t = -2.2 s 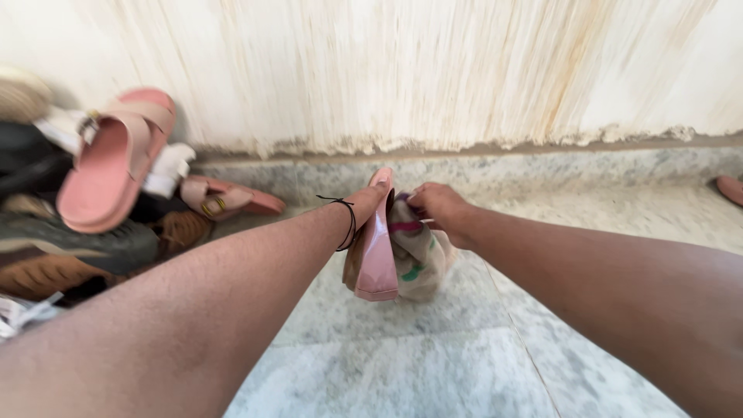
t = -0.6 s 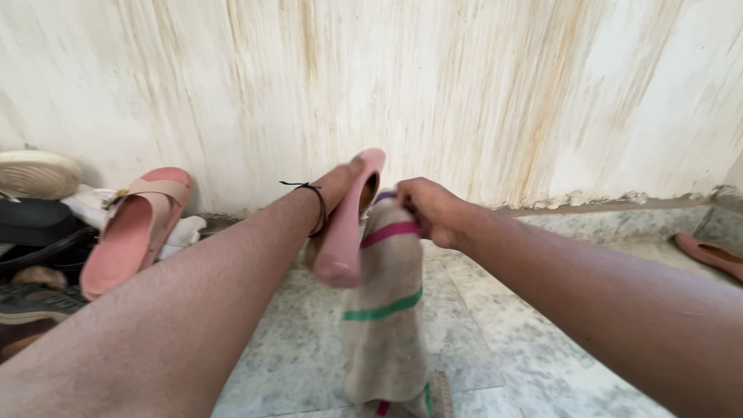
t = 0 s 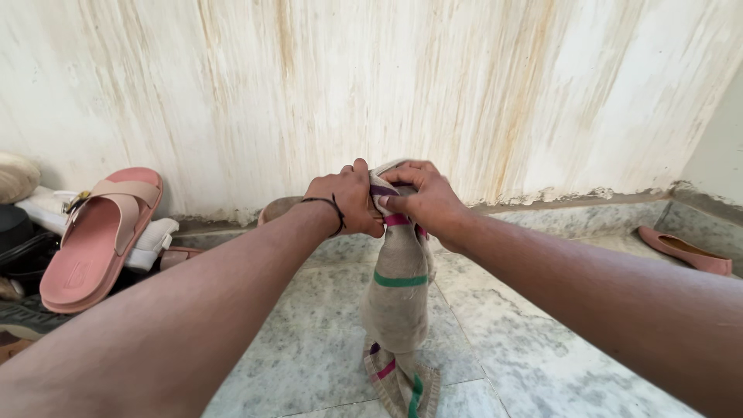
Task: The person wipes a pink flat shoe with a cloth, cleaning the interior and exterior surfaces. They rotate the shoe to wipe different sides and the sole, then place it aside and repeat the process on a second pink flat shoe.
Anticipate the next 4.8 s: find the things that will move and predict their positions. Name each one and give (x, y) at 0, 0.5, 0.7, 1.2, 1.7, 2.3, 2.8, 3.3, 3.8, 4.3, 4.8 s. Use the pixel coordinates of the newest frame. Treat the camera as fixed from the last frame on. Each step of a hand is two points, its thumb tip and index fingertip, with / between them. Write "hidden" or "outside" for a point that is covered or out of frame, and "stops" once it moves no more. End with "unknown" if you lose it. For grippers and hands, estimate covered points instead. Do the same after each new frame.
pink flat shoe: (331, 208) (339, 215) (336, 220) (348, 220) (351, 213) (341, 215) (344, 206) (338, 213) (371, 237) (373, 224) (364, 241)
beige striped cloth: (398, 290) (406, 295) (404, 307) (412, 311) (415, 303) (410, 304) (406, 300) (404, 306) (420, 303) (382, 313) (393, 327)
left hand: (378, 237)/(353, 180) (383, 246)/(356, 184) (386, 250)/(358, 192) (399, 244)/(363, 193) (390, 251)/(364, 191) (384, 251)/(363, 184) (386, 242)/(366, 183) (390, 239)/(366, 183) (407, 165)/(375, 190) (382, 136)/(393, 184) (351, 173)/(386, 189)
right hand: (385, 203)/(382, 185) (398, 185)/(393, 181) (377, 204)/(379, 195) (387, 215)/(389, 203) (408, 186)/(409, 180) (407, 183)/(405, 180) (408, 175)/(404, 168) (388, 188)/(385, 174) (412, 183)/(405, 189) (390, 176)/(383, 181) (375, 203)/(366, 197)

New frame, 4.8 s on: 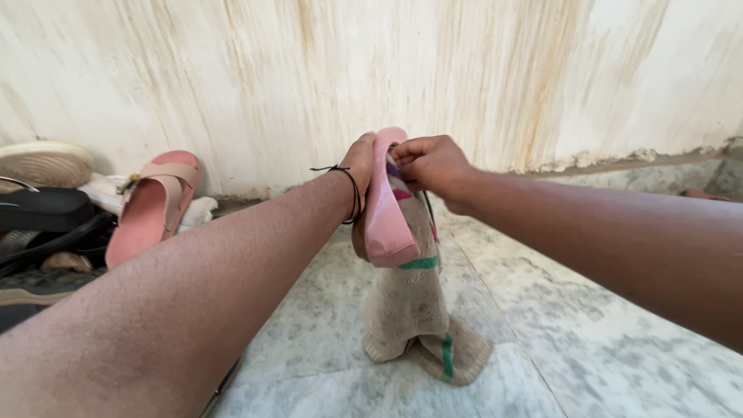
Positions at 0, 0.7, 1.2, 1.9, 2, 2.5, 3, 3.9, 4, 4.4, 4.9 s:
pink flat shoe: (385, 203) (395, 345) (394, 364) (437, 339) (433, 343) (393, 364) (396, 371) (409, 367) stops
beige striped cloth: (413, 284) (428, 343) (444, 342) (525, 322) (511, 323) (491, 353) (477, 358) (485, 346) (486, 344) (481, 354) (479, 362)
left hand: (372, 135)/(407, 152) (371, 286)/(399, 295) (374, 303)/(399, 317) (418, 283)/(436, 303) (414, 290)/(418, 311) (397, 330)/(374, 335) (379, 341)/(378, 327) (385, 343)/(384, 331) (384, 344)/(384, 331) (387, 347)/(386, 334) (380, 337)/(380, 343)
right hand: (396, 164)/(387, 158) (419, 325)/(417, 302) (453, 289)/(431, 299) (483, 252)/(489, 255) (475, 264)/(474, 272) (447, 303)/(436, 293) (414, 329)/(407, 310) (403, 321)/(402, 291) (407, 322)/(403, 286) (407, 325)/(403, 274) (414, 329)/(421, 301)

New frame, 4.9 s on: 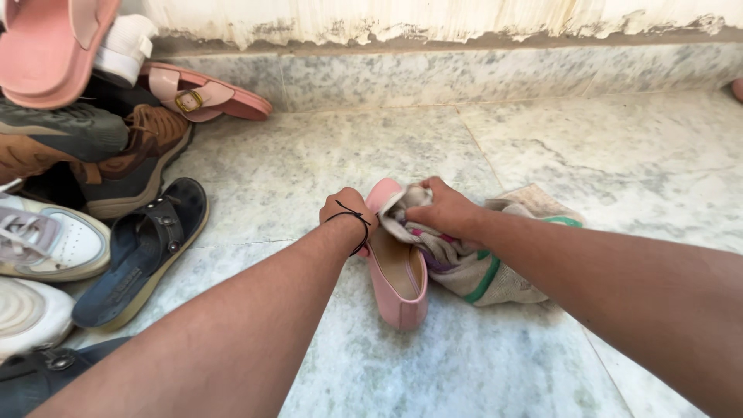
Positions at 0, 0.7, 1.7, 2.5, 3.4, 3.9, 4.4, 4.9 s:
pink flat shoe: (396, 254) (386, 262) (402, 265) (410, 261) (406, 255) (403, 253) (395, 250) (395, 254)
beige striped cloth: (478, 255) (469, 261) (486, 262) (491, 280) (502, 254) (487, 270) (493, 277) (507, 271)
left hand: (366, 222)/(365, 229) (362, 225)/(357, 201) (371, 227)/(370, 219) (372, 216)/(365, 213) (370, 228)/(370, 239) (370, 227)/(363, 229) (357, 230)/(359, 240) (371, 243)/(379, 232)
right hand: (407, 216)/(418, 187) (387, 188)/(392, 203) (379, 219)/(381, 180) (421, 234)/(427, 217) (416, 226)/(406, 212) (406, 252)/(383, 237) (428, 259)/(402, 256) (432, 236)/(419, 214)

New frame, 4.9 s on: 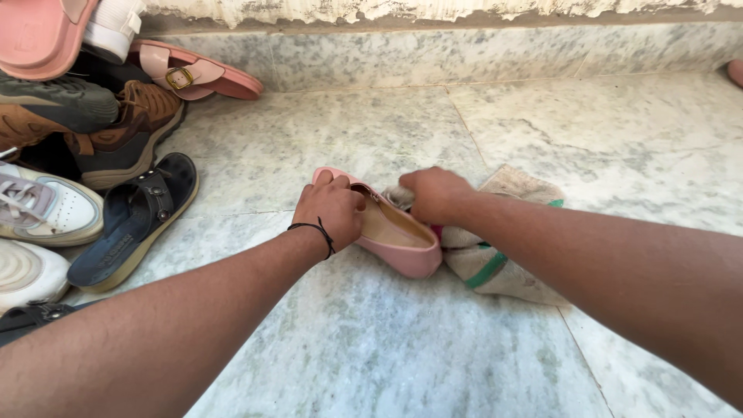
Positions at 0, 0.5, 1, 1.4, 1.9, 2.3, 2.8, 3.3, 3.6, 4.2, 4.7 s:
pink flat shoe: (380, 229) (378, 218) (372, 221) (376, 220) (375, 221) (367, 212) (361, 213) (364, 212) (364, 212) (353, 221) (351, 231)
beige striped cloth: (488, 246) (484, 235) (487, 239) (489, 229) (491, 224) (496, 241) (497, 240) (494, 236) (501, 235) (503, 231) (488, 238)
left hand: (356, 218)/(365, 208) (393, 214)/(363, 198) (365, 214)/(356, 198) (373, 207)/(356, 203) (369, 205)/(359, 201) (371, 200)/(350, 192) (377, 204)/(364, 193) (380, 203)/(361, 192) (381, 204)/(362, 193) (357, 205)/(327, 195) (368, 200)/(363, 195)
right hand: (416, 213)/(404, 192) (398, 189)/(413, 176) (384, 210)/(388, 185) (399, 167)/(403, 182) (379, 188)/(388, 194) (403, 171)/(417, 183) (394, 207)/(393, 193) (387, 195)/(393, 193) (390, 191)/(399, 193) (405, 151)/(419, 149) (391, 204)/(394, 181)

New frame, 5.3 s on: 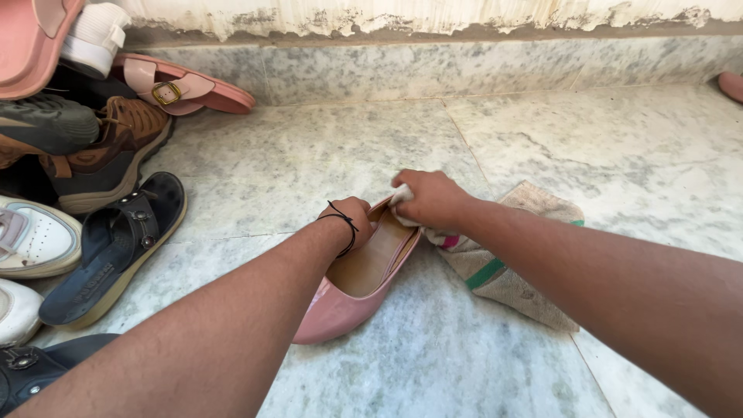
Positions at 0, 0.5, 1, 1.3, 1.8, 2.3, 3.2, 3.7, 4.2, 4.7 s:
pink flat shoe: (358, 271) (361, 270) (388, 269) (395, 266) (401, 258) (395, 250) (337, 245) (337, 246) (340, 246) (344, 238)
beige striped cloth: (502, 261) (495, 259) (492, 272) (494, 267) (504, 259) (516, 263) (507, 264) (504, 262) (494, 267) (521, 258)
left hand: (377, 227)/(369, 222) (366, 223)/(352, 224) (362, 225)/(345, 207) (371, 231)/(349, 184) (377, 232)/(341, 179) (369, 227)/(334, 169) (382, 219)/(389, 219) (388, 219)/(396, 219) (388, 222)/(392, 221) (385, 218)/(389, 219)
right hand: (400, 207)/(399, 188) (407, 183)/(418, 201) (395, 197)/(394, 198) (407, 243)/(394, 232) (390, 235)/(388, 224) (424, 203)/(420, 201) (405, 209)/(406, 200) (390, 216)/(389, 205) (390, 205)/(398, 206) (412, 207)/(412, 208)

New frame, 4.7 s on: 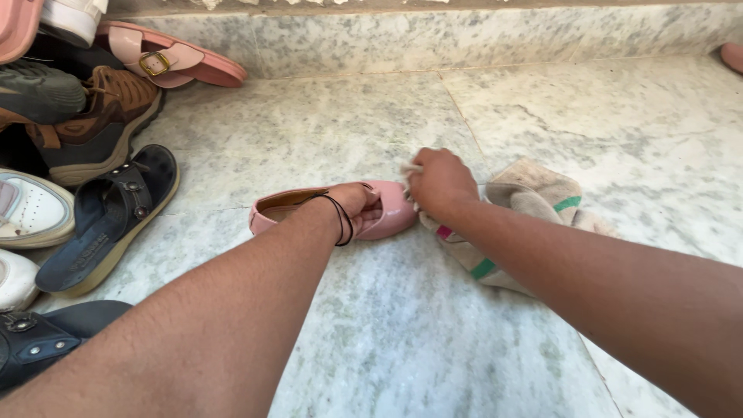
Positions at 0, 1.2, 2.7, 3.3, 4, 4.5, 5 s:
pink flat shoe: (337, 212) (355, 213) (382, 221) (351, 194) (356, 191) (359, 192) (354, 182)
beige striped cloth: (511, 226) (504, 245) (476, 238) (480, 245) (459, 234) (502, 258) (470, 250)
left hand: (377, 193)/(381, 193) (383, 180)/(378, 189) (404, 183)/(392, 193) (349, 154)/(348, 161) (369, 171)/(373, 186) (369, 172)/(370, 187) (365, 169)/(373, 180)
right hand: (404, 178)/(403, 179) (418, 157)/(421, 156) (396, 134)/(401, 137) (375, 202)/(375, 201) (367, 156)/(371, 155) (400, 184)/(400, 184) (378, 199)/(371, 190)

